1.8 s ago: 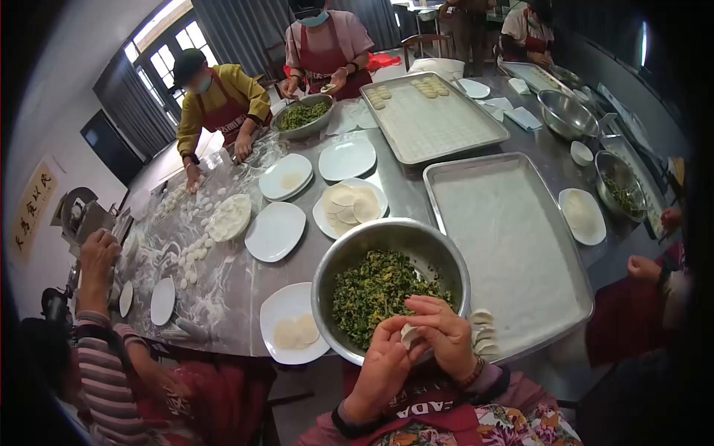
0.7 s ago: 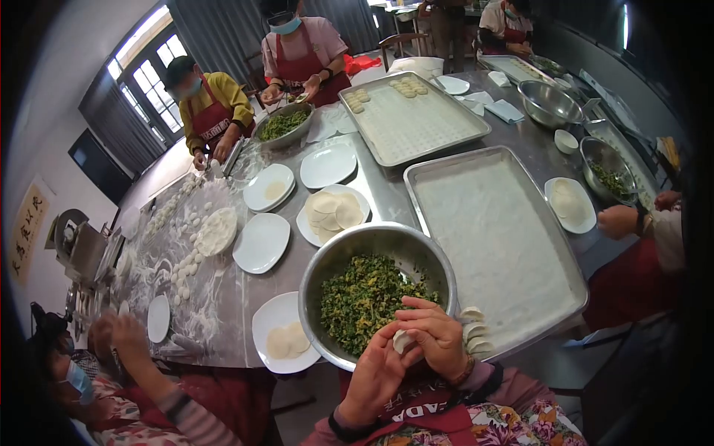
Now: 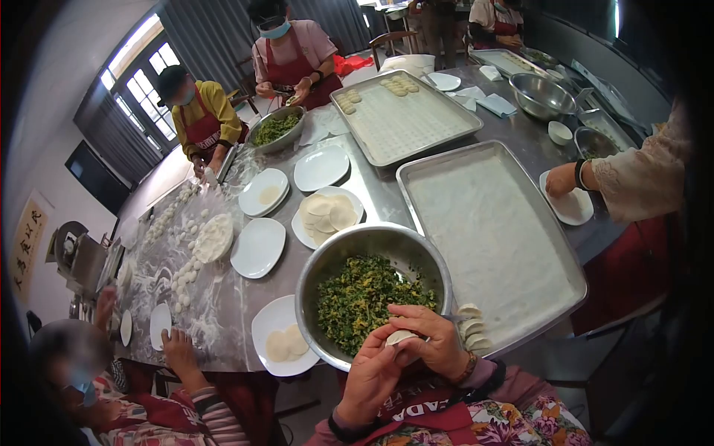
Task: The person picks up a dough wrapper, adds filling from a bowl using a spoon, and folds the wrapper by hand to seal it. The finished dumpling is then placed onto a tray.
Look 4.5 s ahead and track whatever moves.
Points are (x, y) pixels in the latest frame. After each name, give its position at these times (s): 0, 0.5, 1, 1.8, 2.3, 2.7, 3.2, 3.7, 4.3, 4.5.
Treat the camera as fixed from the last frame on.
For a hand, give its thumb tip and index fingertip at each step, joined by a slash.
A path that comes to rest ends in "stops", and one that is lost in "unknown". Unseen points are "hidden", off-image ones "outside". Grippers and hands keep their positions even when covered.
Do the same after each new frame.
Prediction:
left hand: (389, 345)/(395, 323) (376, 337)/(389, 320) (381, 338)/(393, 323) (363, 338)/(390, 322) (375, 338)/(402, 324) (378, 337)/(409, 329) (386, 337)/(413, 342) (387, 338)/(415, 339) (373, 332)/(405, 324) (368, 333)/(406, 325)
right hand: (398, 342)/(393, 320) (394, 338)/(384, 316) (394, 337)/(386, 321) (405, 340)/(406, 330) (399, 344)/(391, 331) (398, 356)/(389, 350) (399, 371)/(395, 368) (402, 373)/(396, 369) (406, 349)/(398, 339) (407, 346)/(396, 328)

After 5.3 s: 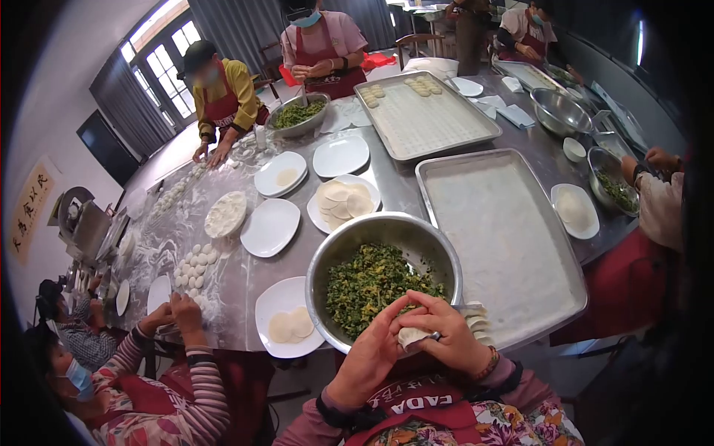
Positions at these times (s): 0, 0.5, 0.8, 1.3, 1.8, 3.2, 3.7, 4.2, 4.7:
folded dumpling: (412, 337) (497, 267) (477, 293) (471, 294) (471, 294) hidden hidden hidden hidden
flat metal filling spoon: (464, 307) (464, 307) (464, 307) (464, 307) (464, 307) (441, 315) (443, 319) stops
left hand: (381, 316)/(407, 301) (315, 314)/(338, 303) (284, 324)/(301, 311) (274, 332)/(284, 316) (246, 327)/(256, 318) (270, 327)/(265, 319) (298, 313)/(297, 307) (299, 313)/(297, 312) (306, 324)/(307, 318)
right hand: (417, 342)/(406, 318) (496, 272)/(494, 258) (475, 291)/(474, 286) (477, 291)/(474, 286) (475, 292)/(472, 287) (465, 320)/(462, 308) stops

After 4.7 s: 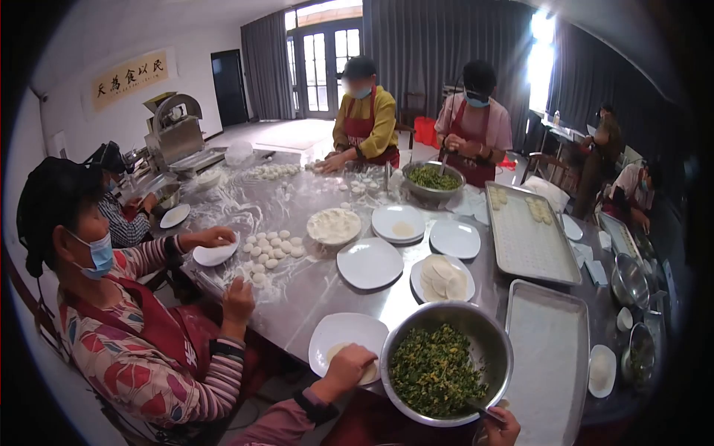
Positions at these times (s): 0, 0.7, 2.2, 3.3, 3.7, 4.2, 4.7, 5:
round dough wrapper: hidden (356, 343) (352, 354) (348, 303) (352, 344) (350, 352) (394, 377) (394, 378)
flat metal filling spoon: (484, 410) (481, 410) (485, 409) (483, 402) (477, 400) (500, 365) (492, 372) (508, 382)
left hand: (370, 362)/(374, 357) (359, 337)/(358, 329) (344, 353)/(350, 348) (306, 313)/(345, 302) (344, 338)/(353, 333) (350, 349)/(354, 346) (385, 374)/(392, 364) (388, 377)/(392, 365)
right hand: (489, 417)/(491, 407) (485, 420)/(488, 409) (486, 413)/(489, 407) (492, 403)/(489, 401) (482, 404)/(483, 400) (506, 373)/(507, 368) (504, 378)/(504, 373) (510, 393)/(512, 388)

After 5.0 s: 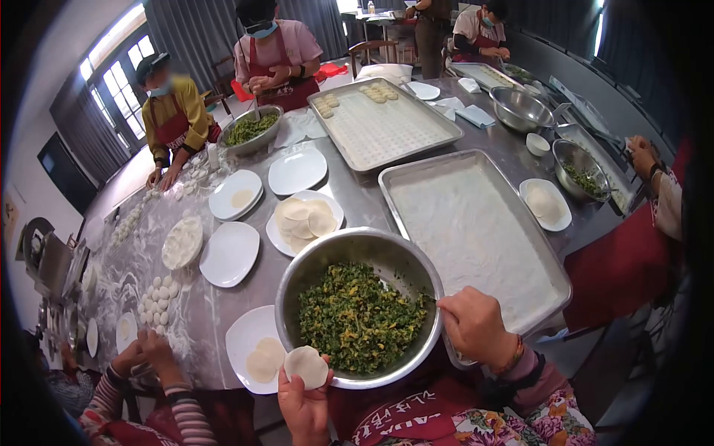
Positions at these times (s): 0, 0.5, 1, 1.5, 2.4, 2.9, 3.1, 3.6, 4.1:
round dough wrapper: (306, 367) (306, 367) (319, 351) (345, 331) (332, 348) (341, 346) (342, 346) (335, 347) (329, 348)
flat metal filling spoon: (433, 300) (407, 320) (415, 304) (372, 333) (375, 337) (382, 326) (383, 328) (379, 330) (353, 360)
left hand: (294, 373)/(294, 355) (292, 374)/(296, 352) (280, 353)/(312, 335) (302, 333)/(341, 312) (285, 351)/(324, 327) (289, 351)/(329, 329) (291, 350)/(332, 328) (281, 353)/(323, 328) (282, 354)/(321, 330)
right hand: (445, 310)/(443, 306) (420, 322)/(415, 316) (430, 296)/(421, 294) (412, 351)/(401, 339) (403, 322)/(393, 321) (412, 307)/(403, 305) (410, 312)/(401, 311) (410, 332)/(402, 327) (400, 379)/(380, 378)

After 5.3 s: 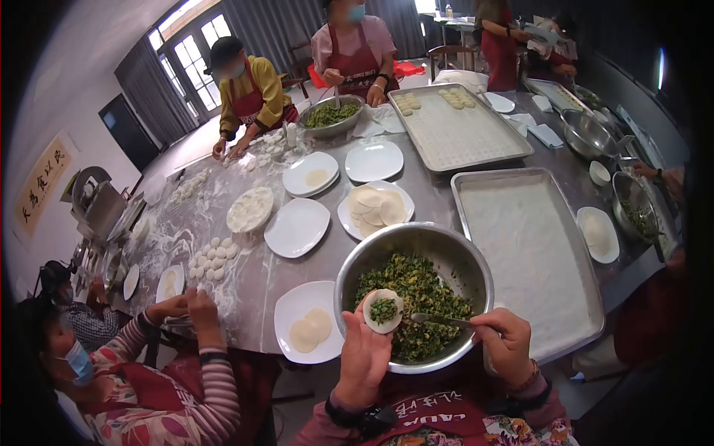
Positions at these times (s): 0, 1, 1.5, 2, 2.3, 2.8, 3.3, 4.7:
round dough wrapper: (383, 310) (383, 336) (406, 348) (424, 360) (420, 360) (418, 363) (403, 350) (402, 352)
flat metal filling spoon: (444, 320) (462, 325) (470, 328) (476, 329) stops
left hand: (342, 311)/(377, 292) (341, 331)/(375, 320) (366, 338)/(396, 330) (394, 350)/(425, 336) (427, 370)/(427, 343) (423, 362)/(424, 348) (407, 363)/(397, 332) (403, 366)/(398, 333)
right hand: (477, 327)/(472, 321) (498, 333)/(495, 326) (486, 343)/(488, 328) (436, 378)/(436, 378) (425, 364)/(427, 358) (423, 360)/(425, 353) (424, 356)/(427, 342) (418, 374)/(413, 346)

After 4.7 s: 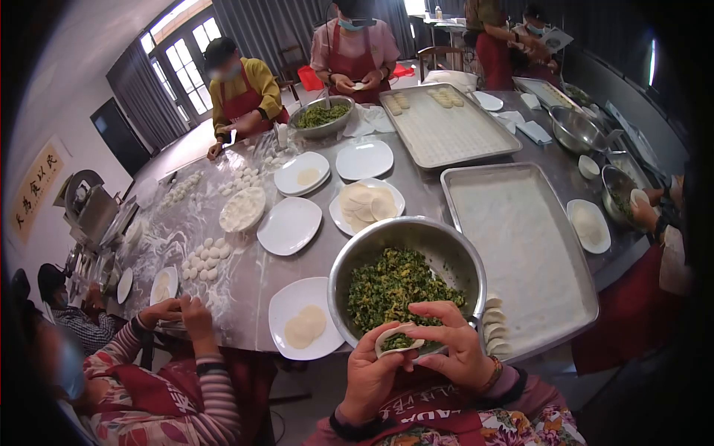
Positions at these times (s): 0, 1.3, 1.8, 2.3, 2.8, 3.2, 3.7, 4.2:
round dough wrapper: (398, 340) (385, 350) (362, 342) (376, 343) (391, 340) (388, 338) (392, 340) (400, 342)
left hand: (400, 355)/(393, 322) (390, 353)/(385, 330) (358, 355)/(352, 328) (379, 351)/(372, 325) (400, 348)/(389, 321) (393, 349)/(380, 322) (399, 350)/(387, 324) (405, 349)/(399, 326)
right hand: (415, 361)/(409, 332) (390, 359)/(385, 333) (414, 308)/(409, 303) (421, 324)/(412, 312) (410, 352)/(406, 337) (411, 345)/(411, 331) (411, 346)/(416, 336) (413, 346)/(418, 331)

